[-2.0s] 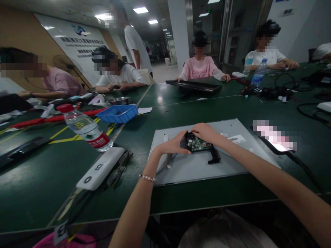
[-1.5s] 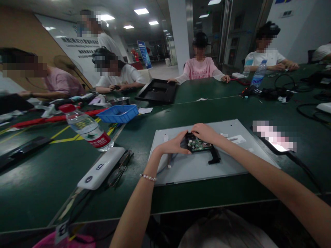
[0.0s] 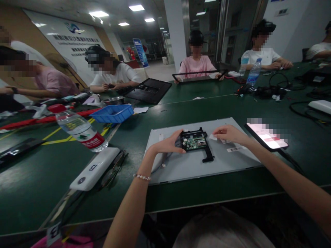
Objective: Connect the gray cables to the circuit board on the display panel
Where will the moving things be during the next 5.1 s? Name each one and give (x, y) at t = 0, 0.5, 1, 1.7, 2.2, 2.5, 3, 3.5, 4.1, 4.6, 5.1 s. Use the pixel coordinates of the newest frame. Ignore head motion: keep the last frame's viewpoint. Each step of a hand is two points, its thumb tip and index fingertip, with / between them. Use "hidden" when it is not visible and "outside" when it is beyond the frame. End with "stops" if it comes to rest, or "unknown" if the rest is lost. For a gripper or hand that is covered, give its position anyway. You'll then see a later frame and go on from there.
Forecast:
long white tape strip: (161, 137) (161, 137) (161, 137) (161, 137) (161, 145) (170, 146) (173, 152) stops
left hand: (183, 152)/(184, 129) (184, 152)/(184, 129) (183, 152)/(184, 129) (165, 134)/(165, 128) (163, 137)/(163, 138) (167, 139)/(166, 139) (170, 144)/(170, 141) (174, 150)/(172, 149) (173, 155)/(173, 147) (170, 149)/(167, 147) (172, 149)/(168, 147)
right hand: (216, 136)/(213, 136) (209, 141)/(207, 142) (209, 142)/(207, 141) (213, 138)/(210, 139) (213, 138)/(210, 139) (212, 139)/(210, 140) (213, 138)/(211, 139) (213, 136)/(208, 136) (181, 169)/(176, 162) (181, 175)/(180, 168) (179, 172)/(178, 166)

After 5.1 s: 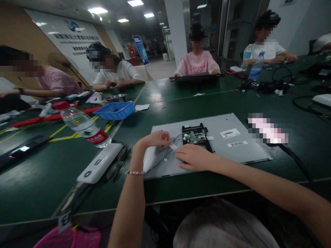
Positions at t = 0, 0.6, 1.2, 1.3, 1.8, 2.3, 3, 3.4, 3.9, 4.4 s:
long white tape strip: (173, 147) (173, 147) (173, 146) (172, 145) (173, 146) (174, 146) (167, 141) stops
small white tape piece: (210, 138) (210, 138) (210, 138) (210, 138) (210, 138) (210, 138) (210, 138) (210, 138) (220, 126) hidden
left hand: (172, 145)/(169, 143) (168, 144)/(169, 144) (166, 140)/(165, 141) (164, 138)/(163, 139) (170, 137)/(169, 141) (169, 141)/(171, 142) (163, 137)/(168, 137) (162, 134)/(167, 132) (163, 130)/(167, 128) (166, 130)/(170, 128)
right hand: (179, 166)/(179, 161) (180, 165)/(180, 162) (182, 162)/(183, 162) (183, 162)/(183, 162) (184, 161)/(182, 161) (186, 153)/(180, 152) (212, 132)/(208, 132) (211, 139)/(209, 137) (223, 125)/(221, 124) (203, 124)/(200, 121)

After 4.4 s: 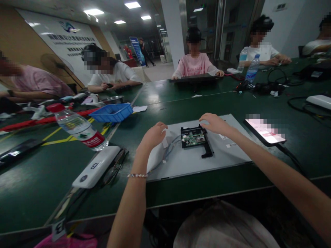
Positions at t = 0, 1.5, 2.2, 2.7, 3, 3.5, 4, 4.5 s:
small white tape piece: (203, 123) (212, 123) (212, 123) (212, 123) (212, 122) (196, 126) stops
left hand: (164, 131)/(168, 129) (169, 131)/(173, 127) (181, 132)/(183, 125) (197, 143)/(198, 134) stops
right hand: (202, 125)/(199, 122) (219, 126)/(216, 124) (219, 122)/(218, 120) (214, 124)/(211, 126) (213, 122)/(210, 123) (197, 126)/(196, 127) (197, 127)/(195, 129) (209, 122)/(206, 120)

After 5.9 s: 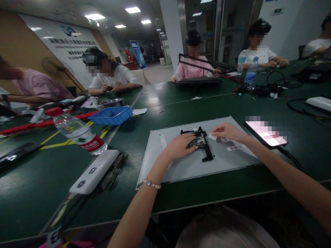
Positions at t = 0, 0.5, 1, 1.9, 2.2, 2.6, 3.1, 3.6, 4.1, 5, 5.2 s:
long white tape strip: (163, 141) (163, 141) (163, 141) (163, 141) (163, 141) (167, 144) (173, 148) (176, 154) (176, 157) (167, 154) (167, 154)
left hand: (198, 147)/(198, 138) (199, 147)/(202, 136) (205, 150)/(209, 141) (186, 135)/(188, 127) (169, 134)/(168, 130) (163, 139)/(166, 138) (168, 142)/(170, 143) (169, 151)/(170, 142) (177, 162)/(175, 151) (176, 164)/(175, 152) (175, 164)/(174, 152)
right hand: (213, 135)/(212, 136) (209, 139)/(206, 139) (209, 142)/(208, 139) (210, 137)/(209, 139) (210, 138)/(208, 140) (210, 138)/(208, 140) (210, 137)/(208, 139) (211, 165)/(202, 155) (208, 176)/(199, 168) (178, 169)/(175, 161) (178, 169)/(176, 162)

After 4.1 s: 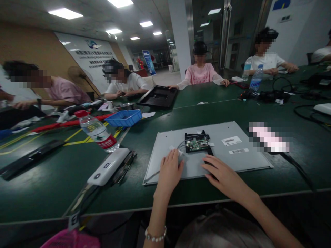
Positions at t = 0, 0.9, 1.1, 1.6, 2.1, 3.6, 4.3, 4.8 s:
long white tape strip: (179, 154) (172, 150) (172, 151) (172, 152) (174, 152) (180, 155) stops
right hand: (209, 175)/(201, 167) (182, 167)/(179, 160) (182, 167)/(180, 161) (183, 167)/(181, 163) (184, 171)/(183, 164) (187, 166)/(188, 165) (187, 165)/(188, 164) (188, 165)/(185, 163)

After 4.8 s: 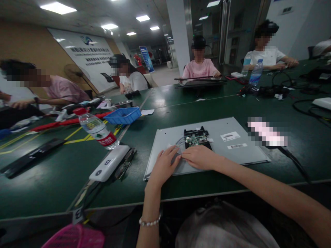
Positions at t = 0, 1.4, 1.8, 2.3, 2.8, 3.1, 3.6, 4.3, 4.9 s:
long white tape strip: (178, 152) (176, 150) (172, 150) (173, 149) (169, 143) (169, 143) (163, 142) stops
small white tape piece: (198, 128) (198, 128) (198, 128) (198, 128) (198, 128) (198, 128) (198, 129) (206, 128) hidden
left hand: (179, 157)/(181, 149) (181, 161)/(185, 155) (174, 154)/(177, 147) (174, 155)/(177, 147) (174, 153)/(178, 148) (171, 152)/(176, 149) (161, 152)/(166, 146) (171, 154)/(177, 146) (171, 152)/(177, 145)
right hand: (186, 161)/(184, 159) (188, 152)/(183, 151) (187, 152)/(183, 151) (188, 152)/(183, 151) (188, 152)/(183, 152) (188, 151)/(183, 151) (202, 133)/(197, 131) (209, 131)/(204, 128) (211, 139)/(210, 139)

